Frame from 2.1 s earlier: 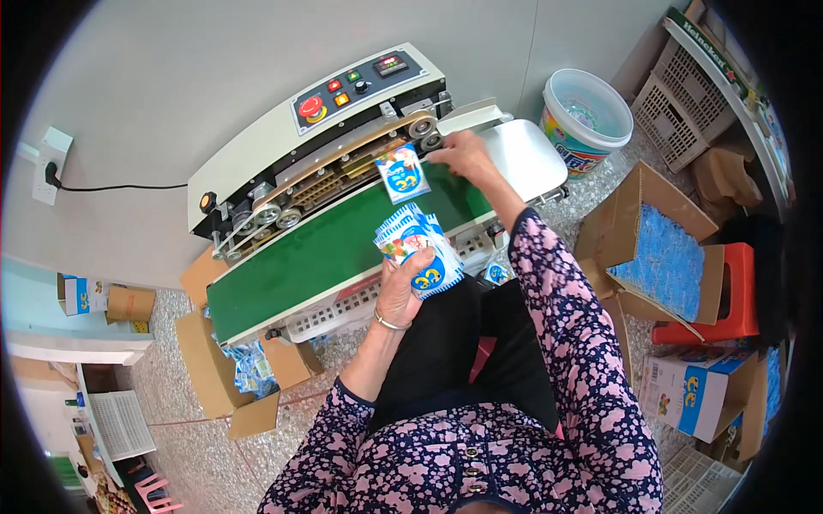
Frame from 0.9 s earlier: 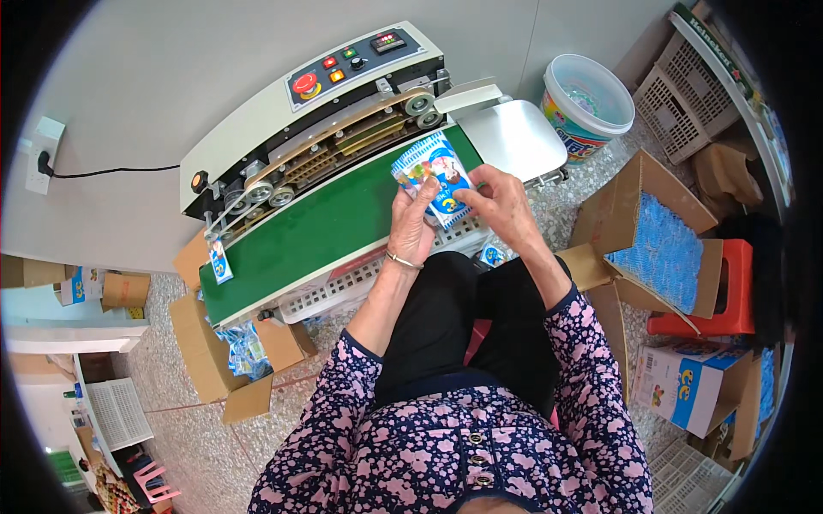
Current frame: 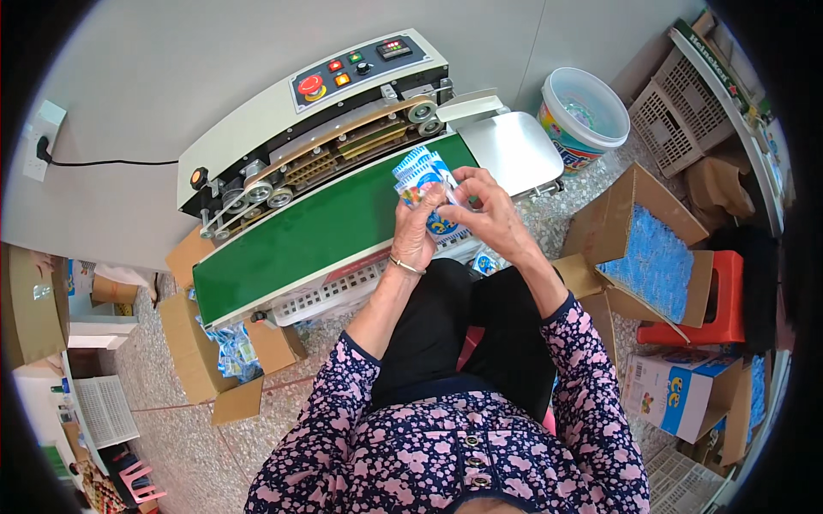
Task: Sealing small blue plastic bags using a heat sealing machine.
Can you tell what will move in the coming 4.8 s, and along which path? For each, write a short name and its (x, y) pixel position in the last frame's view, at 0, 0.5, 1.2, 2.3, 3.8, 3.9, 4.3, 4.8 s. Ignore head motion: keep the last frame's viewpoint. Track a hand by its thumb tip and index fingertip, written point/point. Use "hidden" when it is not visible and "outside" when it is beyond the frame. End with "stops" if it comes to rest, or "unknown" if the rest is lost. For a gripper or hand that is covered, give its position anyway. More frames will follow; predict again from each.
stack of small blue plastic bags: (428, 193) (430, 191) (422, 179) (402, 208) (408, 187) (409, 186) (399, 181) (416, 173)
small blue plastic bag: hidden hidden (453, 179) (469, 132) (265, 229) (265, 229) (265, 229) hidden
small blue plastic bag: hidden hidden hidden hidden (423, 197) (424, 197) (437, 195) (467, 176)
left hand: (437, 187)/(436, 178) (430, 180)/(431, 175) (431, 178)/(423, 162) (399, 200)/(401, 187) (399, 172)/(400, 160) (398, 172)/(399, 160) (392, 168)/(391, 157) (426, 163)/(410, 148)
right hand: (448, 203)/(459, 199) (448, 201)/(453, 205) (457, 201)/(457, 195) (473, 142)/(470, 143) (436, 205)/(449, 184) (437, 204)/(450, 182) (453, 201)/(459, 193) (471, 185)/(471, 182)

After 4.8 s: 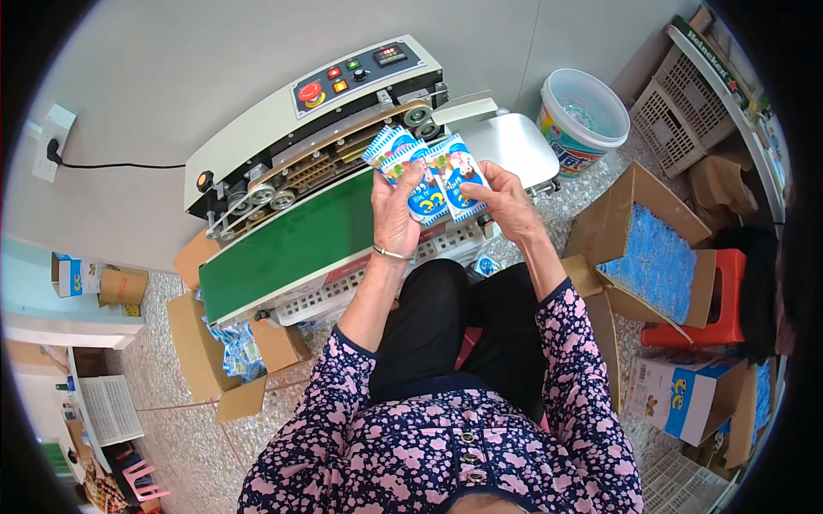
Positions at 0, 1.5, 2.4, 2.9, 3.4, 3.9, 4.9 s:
stack of small blue plastic bags: (409, 175) (425, 215) (420, 219) (407, 189) (392, 177) (398, 184) (412, 183)
small blue plastic bag: (459, 177) (471, 137) (429, 147) (338, 187) (338, 187) (338, 187) hidden
small blue plastic bag: hidden hidden hidden hidden (435, 184) (458, 166) (449, 169)
left hand: (418, 165)/(403, 151) (432, 210)/(419, 190) (428, 217)/(416, 195) (403, 180)/(403, 166) (401, 172)/(397, 158) (403, 177)/(393, 166) (429, 183)/(414, 160)
right hand: (463, 185)/(464, 183) (477, 144)/(472, 139) (433, 144)/(434, 145) (436, 202)/(447, 189) (447, 201)/(458, 197) (471, 172)/(471, 171) (458, 188)/(453, 184)

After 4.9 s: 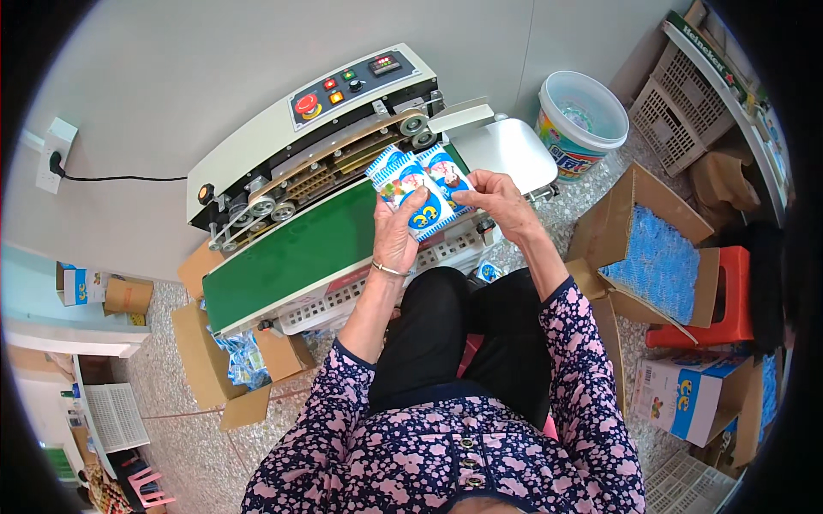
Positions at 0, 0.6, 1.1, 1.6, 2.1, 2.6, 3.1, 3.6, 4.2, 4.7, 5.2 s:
stack of small blue plastic bags: (409, 193) (414, 195) (422, 197) (425, 201) (426, 203) (427, 207) (404, 241) (405, 239) (399, 218) (422, 195) (415, 195)
small blue plastic bag: (446, 177) (456, 173) (469, 178) (471, 177) (473, 182) (472, 181) (465, 138) (451, 140) (353, 182) stops
left hand: (426, 192)/(411, 170) (431, 195)/(416, 175) (442, 199)/(424, 176) (446, 200)/(427, 179) (446, 201)/(429, 182) (446, 204)/(430, 185) (420, 241)/(412, 222) (423, 241)/(418, 223) (411, 214)/(406, 195) (432, 193)/(427, 177) (429, 198)/(425, 180)
right hand: (455, 196)/(450, 192) (457, 195)/(449, 188) (463, 202)/(456, 194) (467, 205)/(461, 201) (474, 203)/(468, 206) (476, 197)/(471, 200) (466, 150)/(466, 153) (451, 152)/(456, 154) (448, 167)/(465, 176) (440, 217)/(449, 208) (448, 211)/(445, 207)

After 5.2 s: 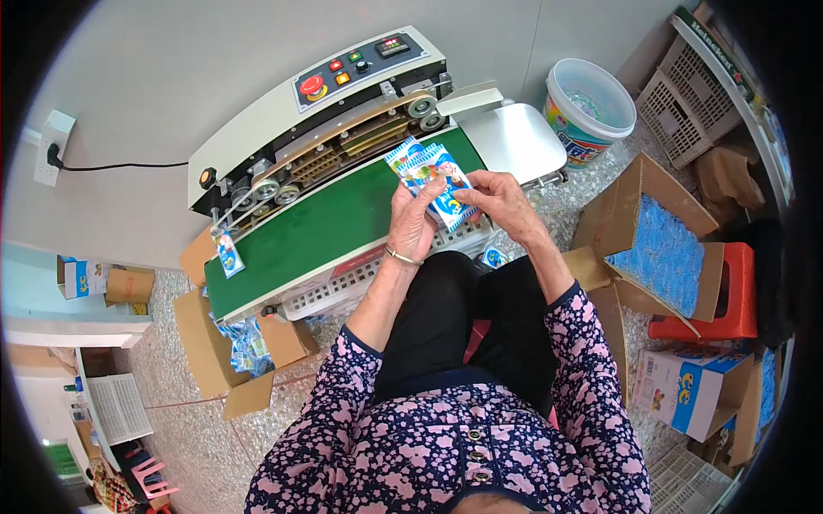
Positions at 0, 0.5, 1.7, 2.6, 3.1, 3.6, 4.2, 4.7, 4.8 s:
stack of small blue plastic bags: (424, 177) (419, 181) (409, 203) (395, 165) (406, 152) (411, 157) (396, 181) (408, 197) (412, 196)
small blue plastic bag: (446, 188) (462, 179) (442, 132) (292, 205) (292, 205) hidden hidden hidden hidden
small blue plastic bag: hidden hidden hidden (442, 169) (444, 178) (449, 180) (478, 125) (438, 130) (431, 133)
left hand: (439, 180)/(434, 162) (440, 181)/(432, 162) (417, 201)/(412, 189) (420, 168)/(415, 153) (437, 164)/(425, 150) (440, 168)/(427, 158) (405, 179)/(401, 171) (421, 198)/(420, 191) (422, 195)/(423, 190)
right hand: (457, 195)/(454, 191) (468, 190)/(467, 185) (441, 140)/(449, 137) (452, 182)/(458, 182) (453, 186)/(455, 185) (458, 190)/(456, 192) (485, 133)/(485, 139) (440, 137)/(448, 140) (428, 141)/(438, 144)

